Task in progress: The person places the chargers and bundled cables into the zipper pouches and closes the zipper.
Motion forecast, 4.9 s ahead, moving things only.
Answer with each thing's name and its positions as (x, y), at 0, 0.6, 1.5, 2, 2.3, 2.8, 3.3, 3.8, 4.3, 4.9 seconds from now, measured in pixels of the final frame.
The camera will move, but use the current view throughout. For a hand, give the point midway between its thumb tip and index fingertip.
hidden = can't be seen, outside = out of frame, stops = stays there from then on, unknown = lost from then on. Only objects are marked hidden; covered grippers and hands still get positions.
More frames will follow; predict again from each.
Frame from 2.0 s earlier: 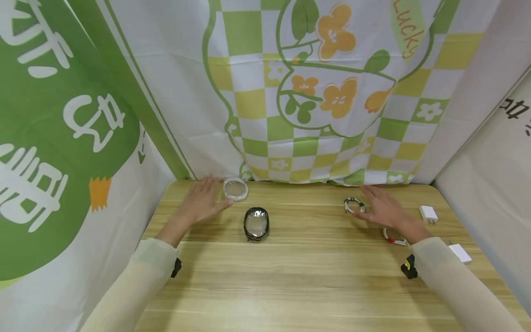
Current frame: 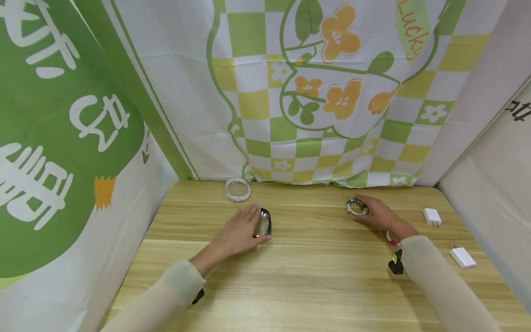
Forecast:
black oval zipper pouch with clear window: (261, 224) (263, 222) (265, 214) (266, 212) (266, 213) (264, 215) (263, 215) stops
coiled white cable with dark ties: (358, 207) (358, 207) (356, 207) (355, 208) (355, 208) (354, 207) (349, 205) (340, 204) (335, 201) (328, 200)
left hand: (258, 220) (260, 221) (262, 213) (261, 210) (260, 208) (256, 203) (256, 207) (253, 204) stops
right hand: (344, 205) (342, 206) (342, 205) (343, 205) (343, 205) (342, 205) (337, 203) (328, 201) (323, 200) (316, 198)

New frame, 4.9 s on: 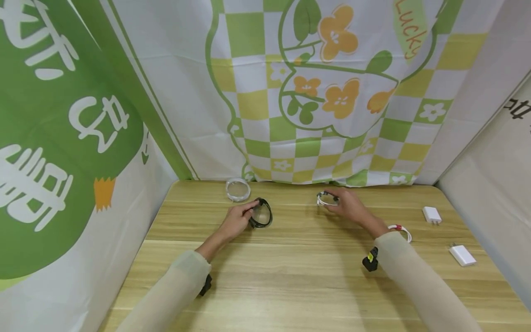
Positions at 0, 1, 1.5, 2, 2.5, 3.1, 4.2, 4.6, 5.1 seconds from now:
black oval zipper pouch with clear window: (261, 213) (263, 215) (265, 214) (266, 215) (268, 215) stops
coiled white cable with dark ties: (328, 199) (317, 198) (311, 199) (303, 201) (296, 203) (288, 205) (275, 207) stops
left hand: (249, 204) (252, 205) (254, 206) (255, 206) stops
right hand: (316, 197) (306, 196) (299, 197) (292, 199) (286, 201) (277, 203) (266, 205) stops

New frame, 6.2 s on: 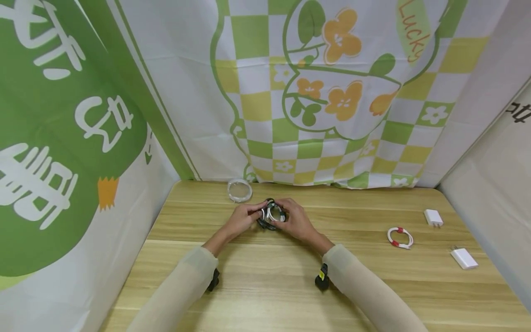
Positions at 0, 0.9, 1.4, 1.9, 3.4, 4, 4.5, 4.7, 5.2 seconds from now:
right hand: (265, 211) (262, 211) (262, 210) (263, 210) (270, 209) (277, 209) (283, 209) (286, 209) (293, 210)

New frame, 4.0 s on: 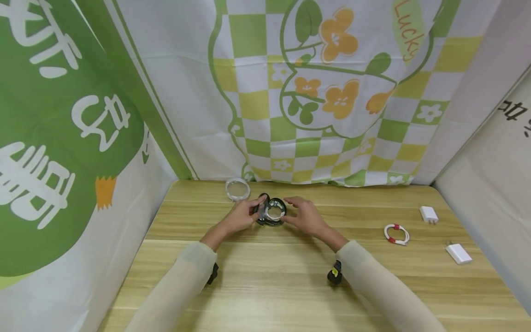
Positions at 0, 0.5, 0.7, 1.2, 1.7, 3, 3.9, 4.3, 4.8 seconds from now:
right hand: (276, 207) (281, 207) (284, 208) (291, 209) (304, 212) (339, 219) (367, 225) (381, 228) (395, 232)

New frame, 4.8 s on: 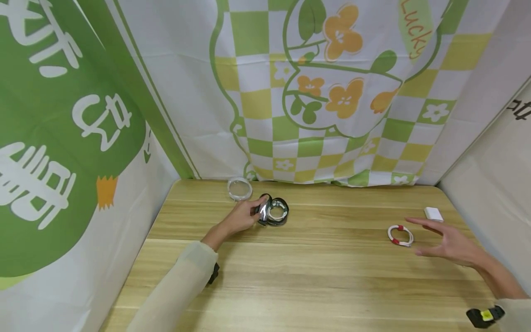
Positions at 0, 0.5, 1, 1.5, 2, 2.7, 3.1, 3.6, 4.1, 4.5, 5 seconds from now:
white wall charger: (464, 255) (464, 255) (464, 255) (464, 255) (463, 254) (463, 255) (462, 255) (462, 253) (460, 249) (455, 242) (447, 237)
right hand: (400, 234) (413, 236) (426, 238) (431, 244) (433, 246) (435, 245) (436, 245) (437, 246) (435, 243) (430, 238) (424, 231)

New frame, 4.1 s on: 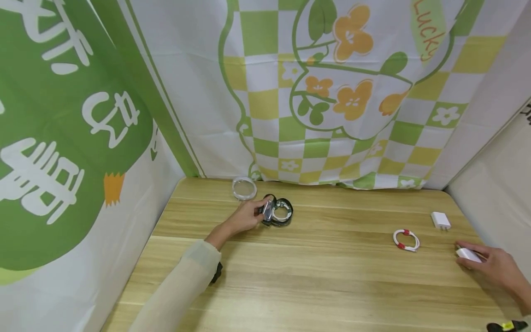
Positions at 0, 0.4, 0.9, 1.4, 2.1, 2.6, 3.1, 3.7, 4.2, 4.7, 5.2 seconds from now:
white wall charger: (469, 255) (464, 248) (456, 242) (442, 234) (419, 228) (403, 225) (388, 222) (372, 218) (358, 216) (344, 216) (333, 214)
right hand: (442, 249) (437, 243) (431, 235) (418, 229) (396, 224) (381, 221) (366, 218) (351, 214) (339, 213) (326, 212) (315, 211)

